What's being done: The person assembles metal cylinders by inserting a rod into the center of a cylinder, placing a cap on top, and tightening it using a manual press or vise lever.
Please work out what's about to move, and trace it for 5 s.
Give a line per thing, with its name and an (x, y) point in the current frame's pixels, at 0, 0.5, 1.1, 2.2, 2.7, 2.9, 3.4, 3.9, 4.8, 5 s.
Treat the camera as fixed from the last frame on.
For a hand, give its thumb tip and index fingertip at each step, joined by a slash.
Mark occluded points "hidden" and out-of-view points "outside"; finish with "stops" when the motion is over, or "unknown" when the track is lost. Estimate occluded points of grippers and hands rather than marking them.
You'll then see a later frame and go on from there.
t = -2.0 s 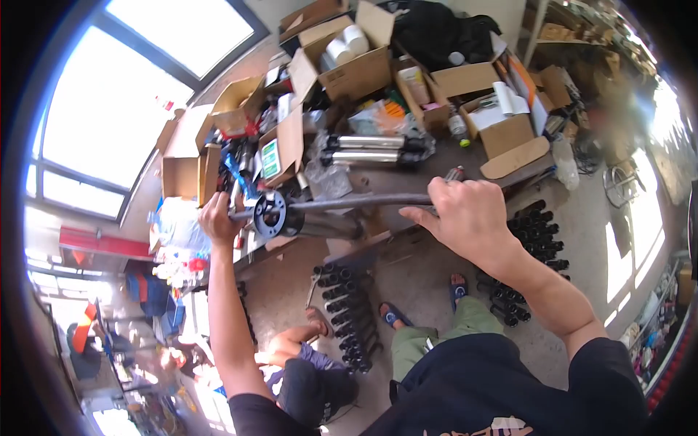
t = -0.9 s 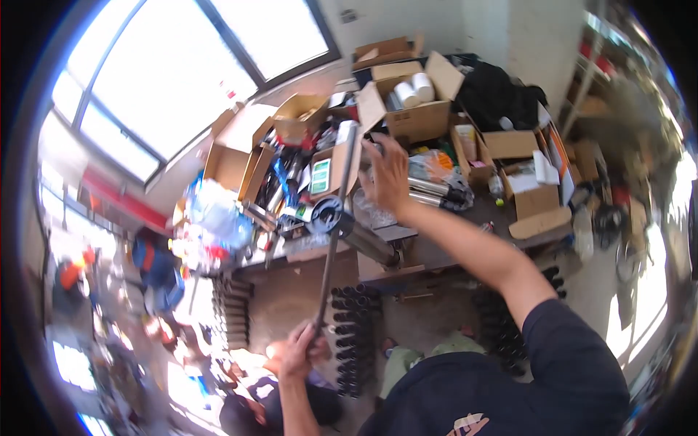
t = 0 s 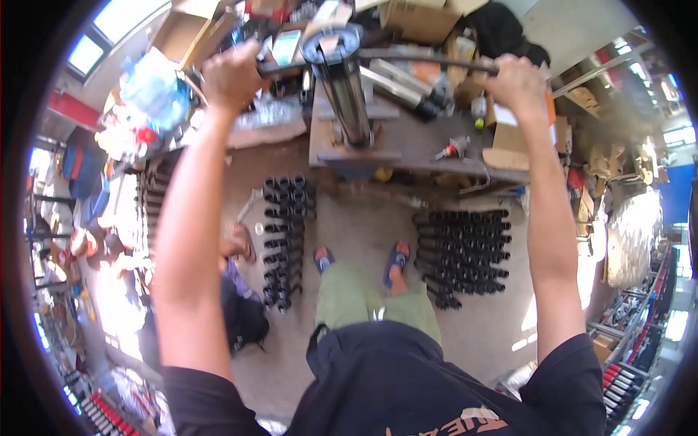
long steel lever bar: (373, 54) (384, 67) (418, 79) (442, 197) (439, 195) (439, 196) (438, 193) (443, 193) (461, 102) (467, 99)
steel cylinder with black caps: (345, 96) (345, 96) (345, 96) (392, 155) (383, 163) (379, 164) (371, 164) (378, 177) (352, 89) (355, 91)
left hand: (272, 58)/(255, 56) (279, 33)/(270, 32) (351, 131)/(365, 118) (334, 146)/(406, 172) (340, 144)/(397, 157) (341, 140)/(391, 157) (339, 141)/(383, 156) (346, 154)/(391, 168) (343, 71)/(365, 88) (343, 73)/(366, 87)
right hand: (493, 70)/(500, 65) (503, 123)/(510, 124) (463, 116)/(462, 116) (452, 250)/(451, 263) (447, 251)/(448, 259) (444, 252)/(444, 261) (444, 250)/(445, 258) (453, 252)/(453, 267) (521, 151)/(527, 155) (530, 148)/(536, 153)

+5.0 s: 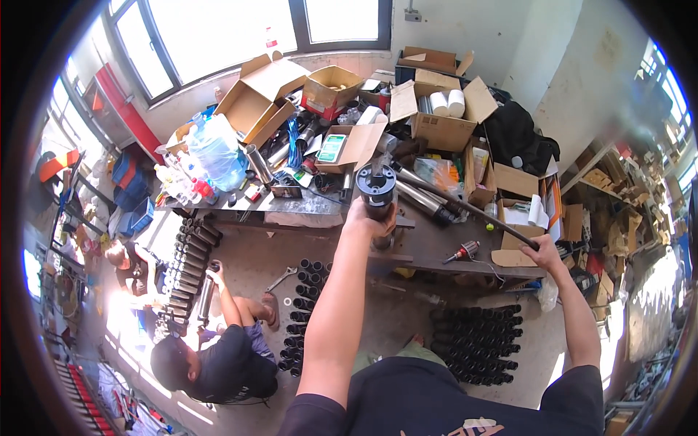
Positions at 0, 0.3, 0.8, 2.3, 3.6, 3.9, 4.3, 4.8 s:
long steel lever bar: (471, 209) (480, 218) (463, 236) (429, 267) (424, 254) (423, 249) (430, 261) (430, 261)
steel cylinder with black caps: (378, 205) (386, 208) (380, 201) (381, 243) (369, 257) (362, 257) (375, 247) (430, 366)
left hand: (372, 188)/(388, 201) (381, 189)/(394, 198) (378, 190)/(392, 215) (356, 229)/(394, 238) (336, 234)/(377, 241) (330, 235)/(371, 242) (383, 254)/(386, 254) (410, 375)/(417, 359)
right hand: (523, 247)/(530, 250) (532, 252)/(540, 257) (510, 279)/(516, 286) (436, 309)/(438, 315) (432, 298)/(434, 300) (439, 294)/(440, 294) (465, 294)/(470, 290) (442, 382)/(455, 382)

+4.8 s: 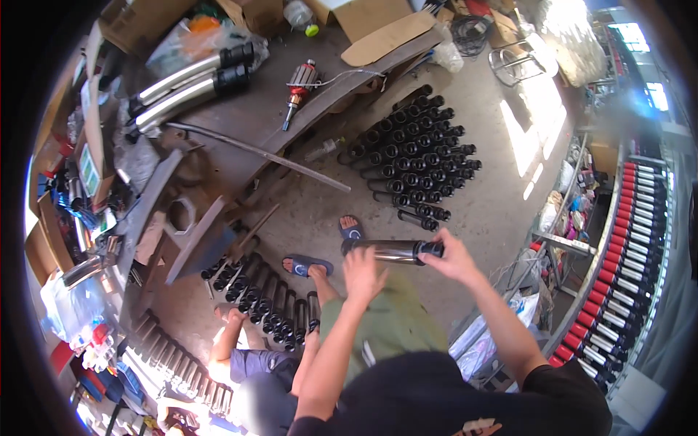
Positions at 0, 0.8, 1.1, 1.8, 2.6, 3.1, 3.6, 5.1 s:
long steel lever bar: (262, 154) (262, 154) (262, 158) (264, 167) (262, 260) (133, 367) hidden hidden
steel cylinder with black caps: (393, 252) (420, 214) hidden hidden hidden hidden hidden hidden
steel cylinder with black caps: hidden (294, 315) (312, 314) (252, 396) (86, 228) (104, 232) (78, 190) (100, 270)
left hand: (381, 272)/(371, 249) (304, 326)/(296, 328) (322, 322)/(322, 330) (286, 411)/(265, 402) (57, 233)/(55, 189) (101, 233)/(71, 208) (61, 192)/(58, 197) (86, 260)/(70, 274)
right hand: (422, 258)/(436, 242) (418, 209)/(432, 202) (427, 165)/(432, 161) (343, 176)/(355, 181) (405, 266)/(417, 270) (441, 206)/(452, 197) outside (296, 103)/(338, 90)

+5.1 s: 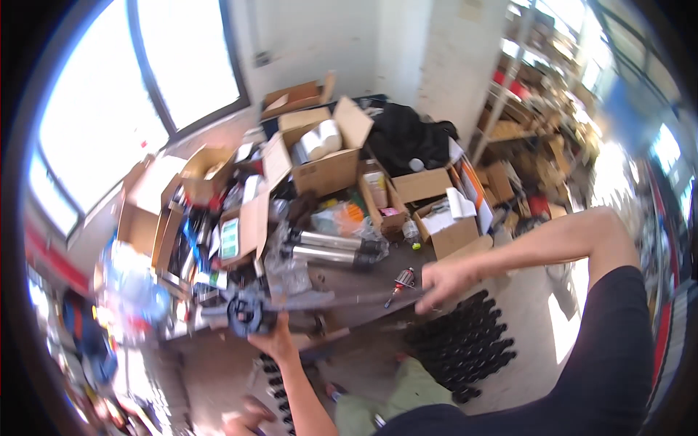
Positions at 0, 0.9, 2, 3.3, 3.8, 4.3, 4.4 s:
long steel lever bar: (333, 302) (257, 356) (291, 261) (482, 270) (383, 333) (360, 343) (368, 341)
steel cylinder with black caps: (278, 319) (283, 308) (283, 308) (275, 321) (310, 386) (314, 370) (312, 365)
left hand: (279, 310)/(256, 304) (251, 433)/(265, 427) (231, 302)/(205, 296) (271, 343)/(252, 319) (282, 380)/(326, 380) (281, 359)/(328, 356) (279, 355)/(328, 352)
right hand: (419, 312)/(429, 309) (283, 368)/(287, 358) (389, 234)/(386, 220) (484, 267)/(489, 268) (408, 353)/(413, 356) (405, 343)/(415, 335) (417, 348)/(428, 340)

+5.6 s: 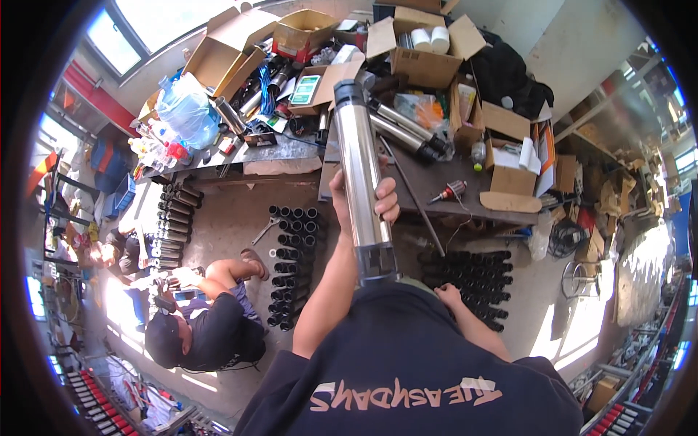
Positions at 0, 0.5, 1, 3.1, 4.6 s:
long steel lever bar: (413, 196) (413, 196) (412, 194) (431, 231) (485, 186)
steel cylinder with black caps: (363, 180) (353, 186) (354, 188) (367, 210) (362, 192)
left hand: (340, 172)/(387, 159) (331, 171)/(365, 175) (334, 173)/(371, 164) (353, 225)/(387, 221) (343, 174)/(366, 169)
right hand: (434, 288)/(441, 289) (437, 275)/(441, 275) (428, 250)/(441, 238) (443, 279)/(444, 290) (510, 232)/(516, 241)

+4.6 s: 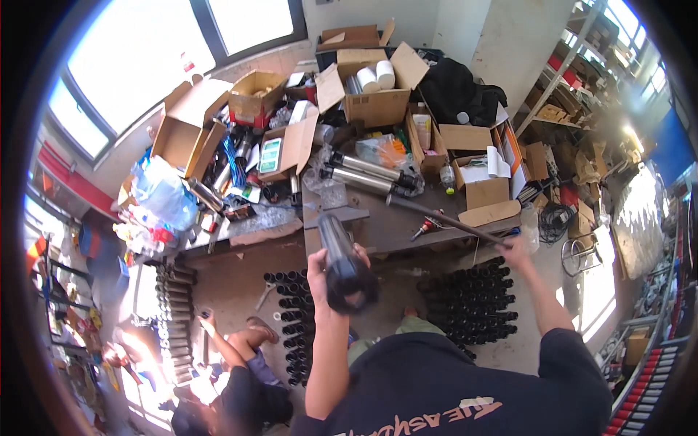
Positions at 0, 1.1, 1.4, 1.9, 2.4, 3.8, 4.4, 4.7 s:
long steel lever bar: (453, 223) (409, 246) (402, 243) stops
steel cylinder with black caps: (342, 259) (327, 285) (314, 276) (318, 256) (328, 258) (329, 261) (309, 258) (340, 249)
left hand: (321, 247)/(341, 237) (298, 287)/(335, 254) (280, 268)/(327, 262) (293, 257)/(334, 252) (305, 246)/(341, 244) (301, 250)/(338, 253) (282, 255)/(325, 252) (364, 281)/(336, 249)
right hand: (490, 246)/(498, 252) (388, 270)/(391, 280) (390, 262)/(386, 268) (424, 307)/(423, 308) (428, 323)/(430, 325) (424, 323)/(429, 323) (418, 324)/(423, 324) (418, 295)/(421, 289)

